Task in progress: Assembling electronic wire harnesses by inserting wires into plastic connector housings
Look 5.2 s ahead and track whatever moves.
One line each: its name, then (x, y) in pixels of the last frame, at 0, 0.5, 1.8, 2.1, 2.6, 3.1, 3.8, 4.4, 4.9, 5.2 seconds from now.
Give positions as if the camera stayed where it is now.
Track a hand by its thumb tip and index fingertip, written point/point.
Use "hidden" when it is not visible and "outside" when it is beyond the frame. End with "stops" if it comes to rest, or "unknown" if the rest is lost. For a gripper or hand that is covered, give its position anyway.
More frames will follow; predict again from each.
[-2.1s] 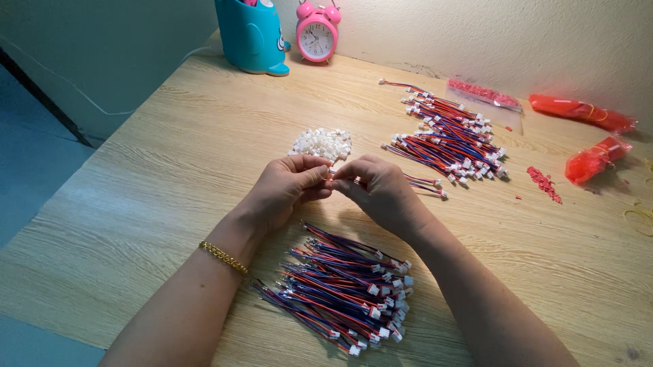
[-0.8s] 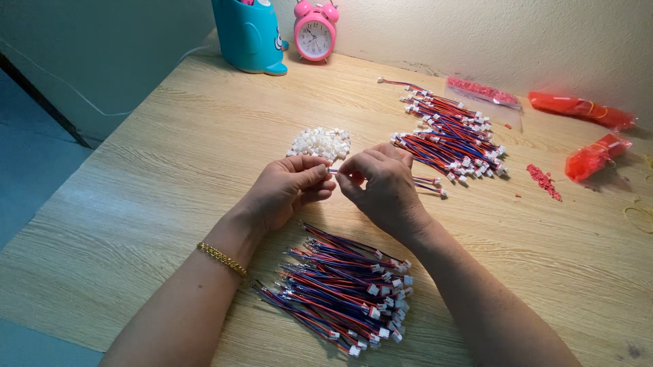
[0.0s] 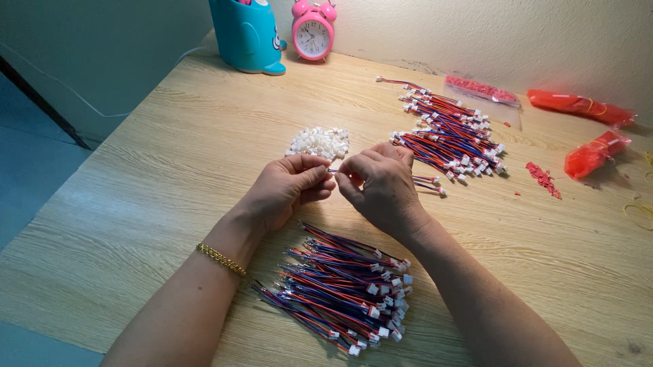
red and blue wire pair: (339, 172) (340, 174) (343, 175) (340, 174) (350, 176) (377, 172) stops
red and blue wire pair: hidden hidden hidden hidden hidden (351, 244) (347, 206) (359, 190) (352, 175) (352, 180)
white plastic connector housing: (329, 170) (328, 172) (330, 173) (329, 170) (337, 169) (372, 157) stops
left hand: (325, 168)/(328, 165) (325, 168)/(328, 165) (327, 170)/(329, 167) (325, 167)/(328, 165) (329, 166)/(330, 157) (338, 177)/(339, 164) (330, 154)/(336, 148) (348, 189)/(355, 188) (316, 173)/(320, 176) (322, 180)/(323, 185)
right hand: (337, 176)/(343, 177) (340, 177)/(344, 178) (336, 176)/(341, 178) (333, 174)/(340, 176) (343, 172)/(348, 174) (379, 246)/(382, 251) (392, 217)/(388, 207) (370, 195)/(364, 185) (386, 176)/(387, 165) (385, 180)/(385, 171)

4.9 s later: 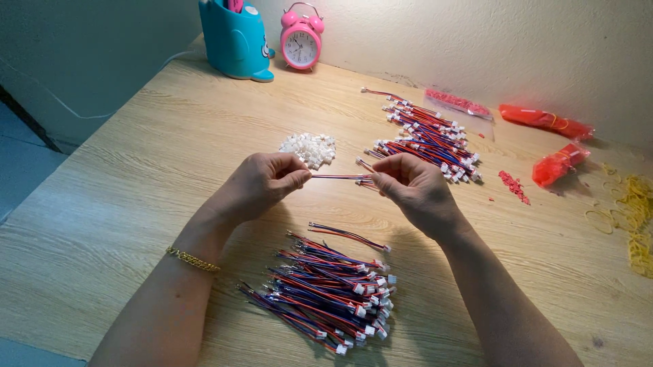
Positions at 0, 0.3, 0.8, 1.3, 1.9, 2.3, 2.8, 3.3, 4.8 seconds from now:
red and blue wire pair: (341, 177) (340, 183) (324, 186) (328, 176) (329, 173) (329, 173) (325, 180) (325, 185) (334, 174)
left hand: (305, 175)/(310, 178) (312, 183)/(312, 188) (319, 182)/(320, 183) (320, 176)/(321, 175) (324, 170)/(323, 170) (324, 167)/(322, 170) (319, 176)/(320, 174) (322, 175)/(323, 172) (315, 178)/(318, 179)
right hand: (373, 179)/(373, 169) (372, 183)/(372, 174) (332, 189)/(331, 196) (335, 179)/(334, 187) (334, 173)/(334, 183) (337, 171)/(336, 179) (334, 182)/(333, 189) (330, 183)/(330, 189) (348, 166)/(343, 160)

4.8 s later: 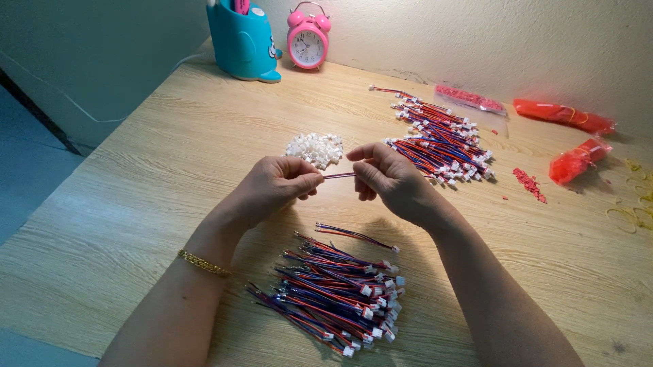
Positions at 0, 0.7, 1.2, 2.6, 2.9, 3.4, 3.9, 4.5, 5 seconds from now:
red and blue wire pair: (340, 175) (331, 183) (335, 175) (336, 182) (335, 185) (330, 192) (333, 187) stops
white plastic connector housing: hidden hidden hidden hidden hidden hidden (317, 167) (325, 176) (329, 178)
left hand: (320, 179)/(323, 181) (326, 185)/(328, 183) (325, 173)/(324, 172) (286, 158)/(288, 158) (289, 168)/(298, 162) (294, 170)/(290, 168) (317, 167)/(313, 167) (322, 167)/(325, 171) (325, 170)/(326, 172)
right hand: (354, 167)/(348, 161) (337, 185)/(336, 188) (345, 179)/(344, 183) (342, 182)/(341, 185) (342, 186)/(341, 189) (338, 194)/(336, 194) (339, 190)/(339, 192) (340, 185)/(342, 189) (342, 185)/(343, 190)

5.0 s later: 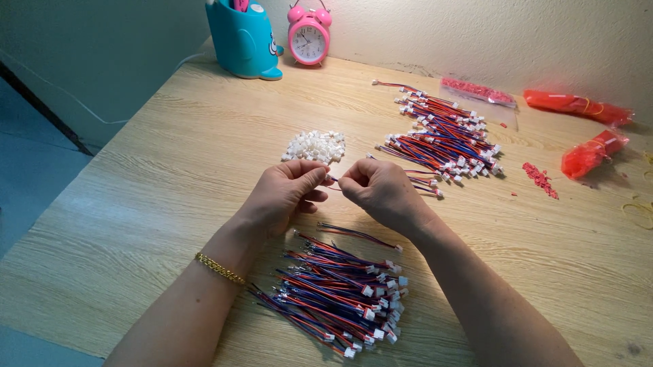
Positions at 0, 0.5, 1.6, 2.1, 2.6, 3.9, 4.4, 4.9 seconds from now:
left hand: (326, 168)/(327, 170) (326, 170)/(328, 171) (329, 175)/(330, 166) (327, 168)/(330, 175) (330, 169)/(329, 177) (319, 160)/(323, 176) (317, 161)/(314, 166) (319, 163)/(318, 163)
right hand: (343, 184)/(345, 189) (343, 184)/(343, 189) (343, 183)/(343, 188) (343, 181)/(342, 185) (342, 179)/(342, 183) (335, 188)/(336, 178) (326, 185)/(325, 178) (335, 180)/(337, 180)

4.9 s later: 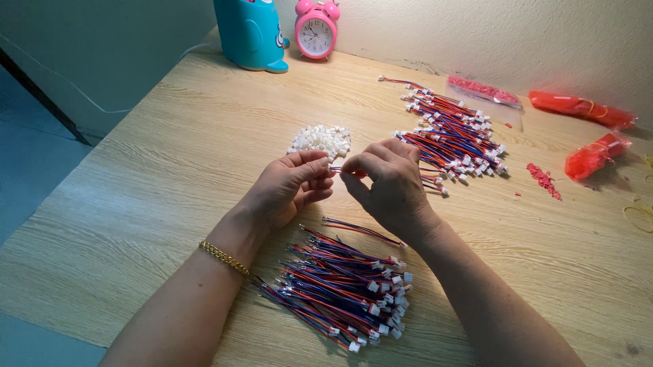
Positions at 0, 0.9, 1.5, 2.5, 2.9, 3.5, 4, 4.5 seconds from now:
red and blue wire pair: (341, 170) (347, 173) (371, 178) (371, 178) (371, 178) hidden hidden hidden
red and blue wire pair: (364, 229) (364, 229) (365, 231) (356, 177) (344, 184) (337, 172) (341, 167) (336, 178)
white plastic connector housing: (331, 168) (337, 170) (348, 174) (348, 174) (348, 174) hidden hidden hidden
left hand: (326, 157)/(325, 157) (335, 161)/(331, 161) (343, 164)/(340, 161) (318, 176)/(319, 180) (325, 181)/(324, 186) (328, 169)/(329, 167) (329, 167)/(328, 170) (313, 157)/(317, 156)
right hand: (343, 175)/(345, 174) (348, 173)/(348, 174) (399, 241)/(405, 238) (389, 192)/(388, 165) (357, 182)/(360, 170) (345, 177)/(345, 179) (345, 167)/(344, 168) (341, 177)/(341, 178)

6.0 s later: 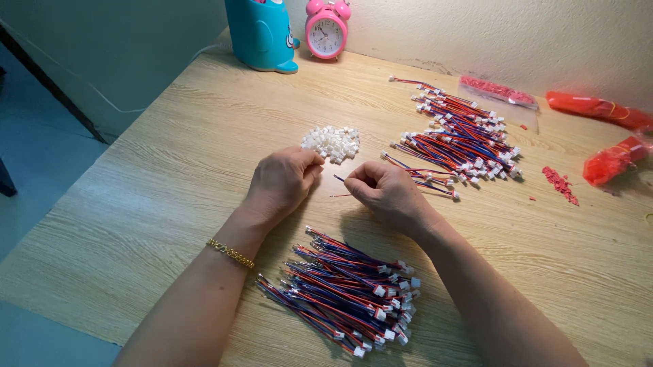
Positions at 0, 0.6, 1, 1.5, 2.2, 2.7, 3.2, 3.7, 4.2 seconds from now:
left hand: (321, 168)/(322, 166) (338, 173)/(342, 168) (336, 173)/(335, 164) (340, 177)/(337, 164) (342, 182)/(338, 166) (334, 172)/(332, 160) stops

